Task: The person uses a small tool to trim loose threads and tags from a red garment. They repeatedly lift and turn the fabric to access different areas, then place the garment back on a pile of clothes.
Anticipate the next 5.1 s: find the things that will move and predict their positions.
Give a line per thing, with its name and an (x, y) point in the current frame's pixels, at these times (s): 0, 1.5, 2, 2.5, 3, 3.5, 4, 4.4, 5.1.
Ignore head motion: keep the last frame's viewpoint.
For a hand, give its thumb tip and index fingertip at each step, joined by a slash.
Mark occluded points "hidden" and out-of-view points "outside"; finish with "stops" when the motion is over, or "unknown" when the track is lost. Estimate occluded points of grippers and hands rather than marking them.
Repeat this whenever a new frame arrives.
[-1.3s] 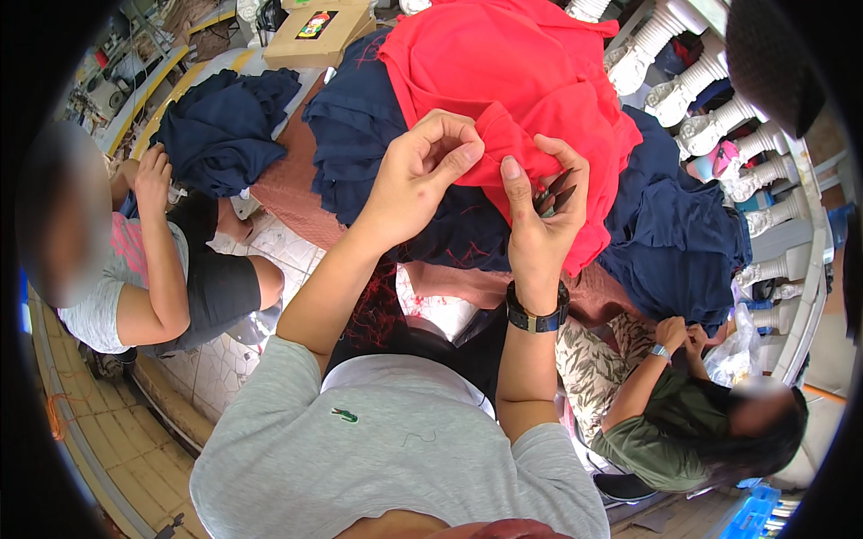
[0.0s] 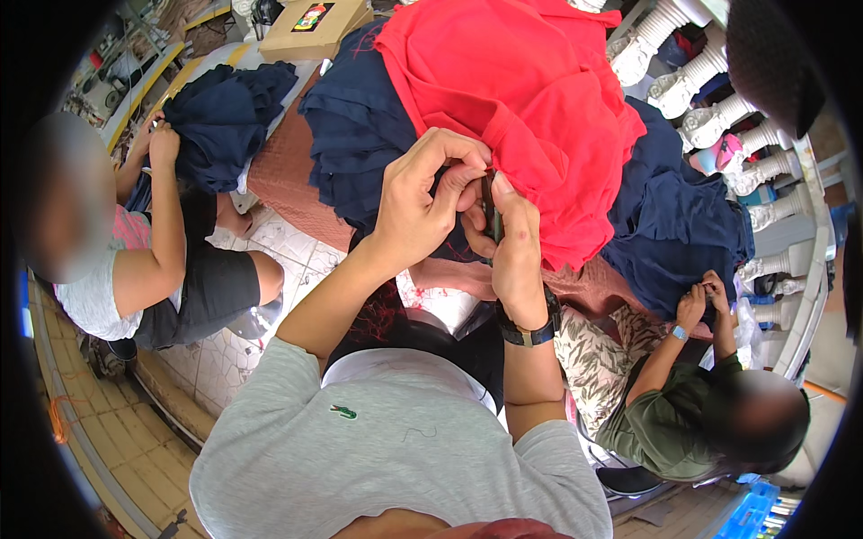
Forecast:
red shirt: (512, 101) (539, 80) (550, 134) (531, 80) (526, 96) (516, 92) (522, 103) (520, 106) (513, 102)
thread snips: (491, 209) (447, 67) (722, 144) (544, 165) (478, 159) (489, 160) (528, 186) (517, 183) (510, 194)
left hand: (474, 163)/(472, 166) (411, 125)/(382, 109) (384, 60)/(440, 26) (475, 122)/(461, 119) (445, 134)/(449, 137) (453, 150)/(452, 147) (475, 163)/(455, 145) (455, 159)/(449, 150) (455, 161)/(452, 160)
right hand: (504, 174)/(465, 212) (437, 77)/(448, 70) (677, 127)/(675, 117) (509, 142)/(522, 126) (490, 131)/(468, 172) (489, 124)/(492, 176) (505, 165)/(494, 191) (493, 159)/(486, 182) (485, 169)/(470, 184)

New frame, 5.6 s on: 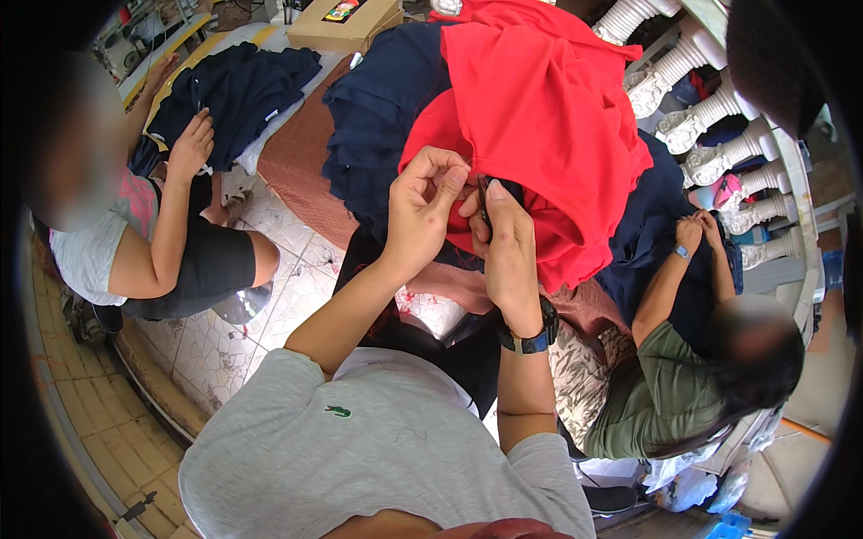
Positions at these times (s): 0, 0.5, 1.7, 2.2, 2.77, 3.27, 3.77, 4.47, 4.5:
thread snips: (484, 206) (479, 200) (489, 201) (481, 182) (523, 206) (479, 202) (469, 190) (524, 210) (512, 204)
left hand: (463, 168)/(463, 169) (470, 174)/(467, 179) (474, 162)/(471, 158) (468, 160)/(464, 166) (468, 167)/(464, 163) (460, 172)/(454, 173) (456, 174)/(454, 176) (395, 205)/(386, 190) (420, 199)/(408, 178)
right hand: (498, 186)/(468, 212) (486, 179)/(467, 210) (504, 189)/(474, 216) (489, 171)/(469, 201) (502, 183)/(504, 195) (490, 182)/(469, 218) (474, 171)/(467, 213) (505, 197)/(514, 172) (501, 187)/(508, 158)

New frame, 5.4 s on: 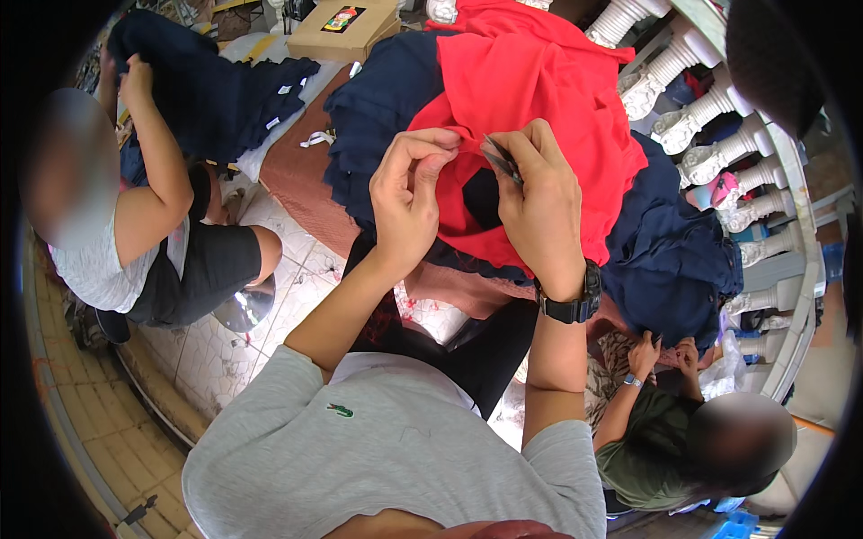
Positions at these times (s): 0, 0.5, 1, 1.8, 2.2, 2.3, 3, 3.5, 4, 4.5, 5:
red shirt: (537, 108) (541, 126) (533, 133) (564, 159) (534, 154) (543, 160) (540, 160) (544, 166) (533, 157) (548, 131) (551, 140)
thread snips: (503, 162) (487, 194) (526, 230) (556, 304) (579, 295) (606, 282) (623, 157) (632, 251) (716, 173) (725, 129) (682, 79)
left hand: (441, 151)/(447, 154) (464, 169)/(459, 178) (365, 208)/(372, 218) (452, 82)/(461, 69) outside (544, 57)/(538, 41) (621, 78)/(623, 76) (443, 158)/(457, 129) (458, 89)/(454, 86) (571, 231)/(564, 153) (520, 132)/(504, 18)
right hand: (504, 171)/(495, 147) (496, 171)/(469, 204) (539, 199)/(514, 232) (519, 273)/(540, 274) (562, 263)/(569, 265) (588, 249)/(593, 249) (614, 145)/(624, 146) (605, 224)/(624, 204) (704, 153)/(708, 143) (716, 96)/(719, 88) (663, 72)/(673, 60)

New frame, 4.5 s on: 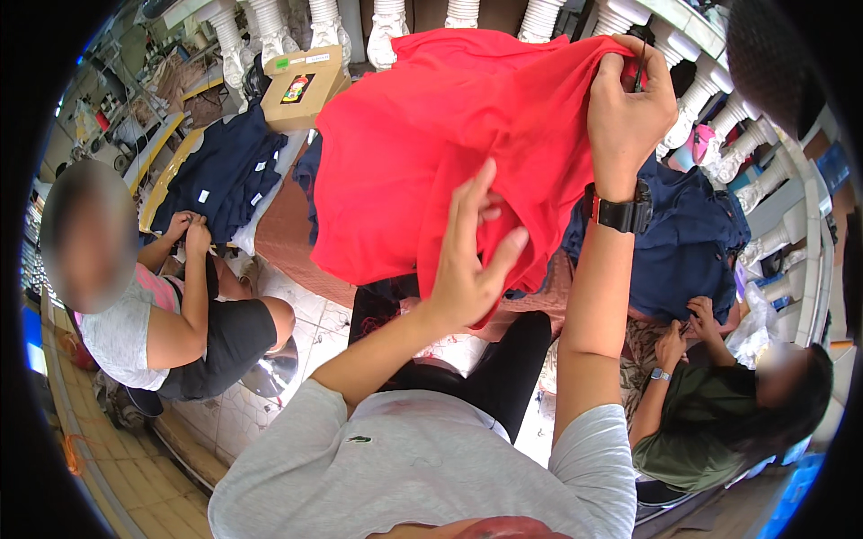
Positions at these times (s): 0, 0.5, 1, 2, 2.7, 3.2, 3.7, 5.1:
red shirt: (458, 148) (469, 154) (457, 173) (452, 142) (444, 152) (444, 152) (447, 156) (439, 149)
thread snips: (639, 73) (589, 45) (512, 156) (443, 191) (461, 190) (470, 204) (465, 200) (430, 208)
left hand: (518, 233)/(486, 162) (435, 158)/(386, 64) (442, 153)/(455, 131) (415, 148)/(413, 141) (412, 212)/(409, 209) (418, 170)/(405, 149) (414, 163)/(412, 163) (411, 179)/(411, 183)
right hand: (615, 44)/(617, 35) (567, 46)/(574, 30) (495, 148)/(500, 131) (455, 158)/(424, 182) (471, 156)/(453, 193) (441, 197)/(449, 188) (435, 192)/(442, 196) (431, 173)/(421, 210)

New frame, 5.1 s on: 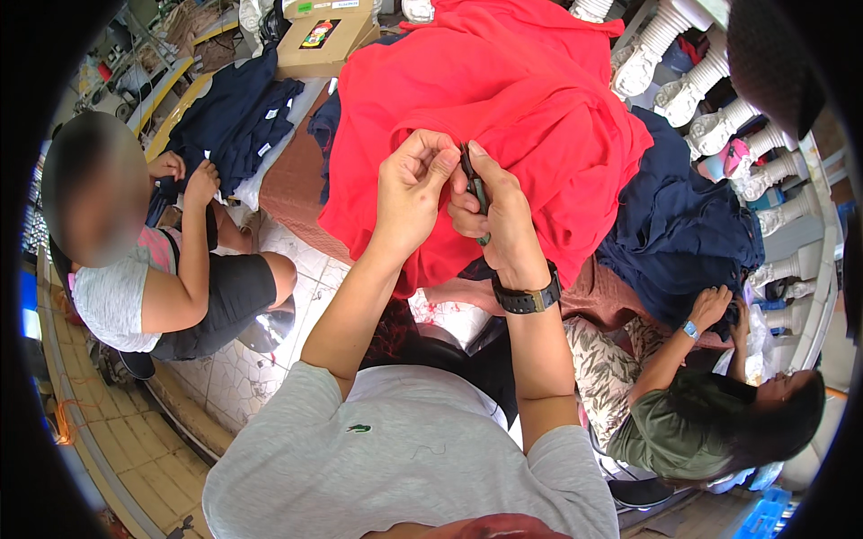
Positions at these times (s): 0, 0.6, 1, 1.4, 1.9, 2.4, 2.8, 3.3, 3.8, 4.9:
red shirt: (499, 121) (491, 126) (493, 129) (493, 131) (490, 130) (489, 131) (488, 130) (486, 136) (490, 138) (506, 130)
thread snips: (475, 186) (490, 204) (474, 200) (457, 178) (463, 181) (469, 184) (466, 186) (540, 218) (551, 217) (542, 206)
left hand: (457, 149)/(456, 152) (454, 162)/(445, 150) (435, 152)/(432, 149) (440, 162)/(438, 166) (443, 168)/(443, 172) (445, 170)/(445, 177) (449, 174)/(446, 179) (462, 291)/(462, 278) (489, 183)/(464, 173) (481, 154)/(480, 158)
right hand: (481, 145)/(464, 186) (513, 167)/(466, 207) (489, 167)/(453, 208) (463, 157)/(455, 197) (456, 153)/(459, 195) (465, 153)/(458, 201) (459, 151)/(451, 197) (542, 189)/(520, 196) (526, 204)/(527, 194) (510, 198)/(512, 185)

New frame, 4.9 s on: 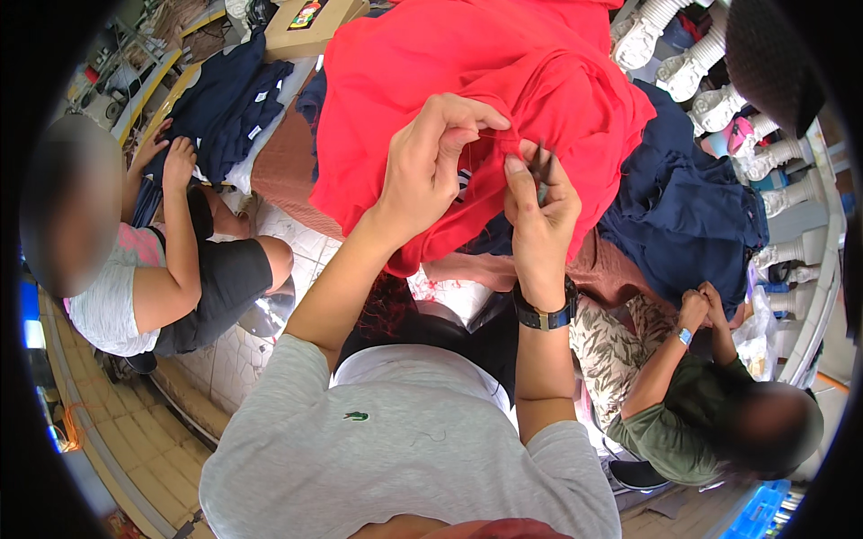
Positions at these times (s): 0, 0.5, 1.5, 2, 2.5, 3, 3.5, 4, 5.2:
thread snips: (541, 175) (545, 177) (551, 202) (503, 170) (525, 170) (529, 161) (489, 179) (484, 174) (500, 165)
left hand: (473, 120)/(471, 125) (496, 131)/(496, 139) (467, 142)/(469, 104) (456, 132)/(457, 97) (457, 135)/(459, 111) (476, 147)/(475, 134) (454, 131)/(457, 129) (462, 137)/(462, 137) (427, 109)/(445, 78)
right hand: (507, 167)/(508, 154) (533, 168)/(546, 165) (520, 176)/(529, 160) (489, 152)/(496, 122) (486, 139)/(495, 127) (487, 141)/(487, 144) (479, 160)/(453, 187) (498, 140)/(466, 191) (482, 156)/(505, 99)

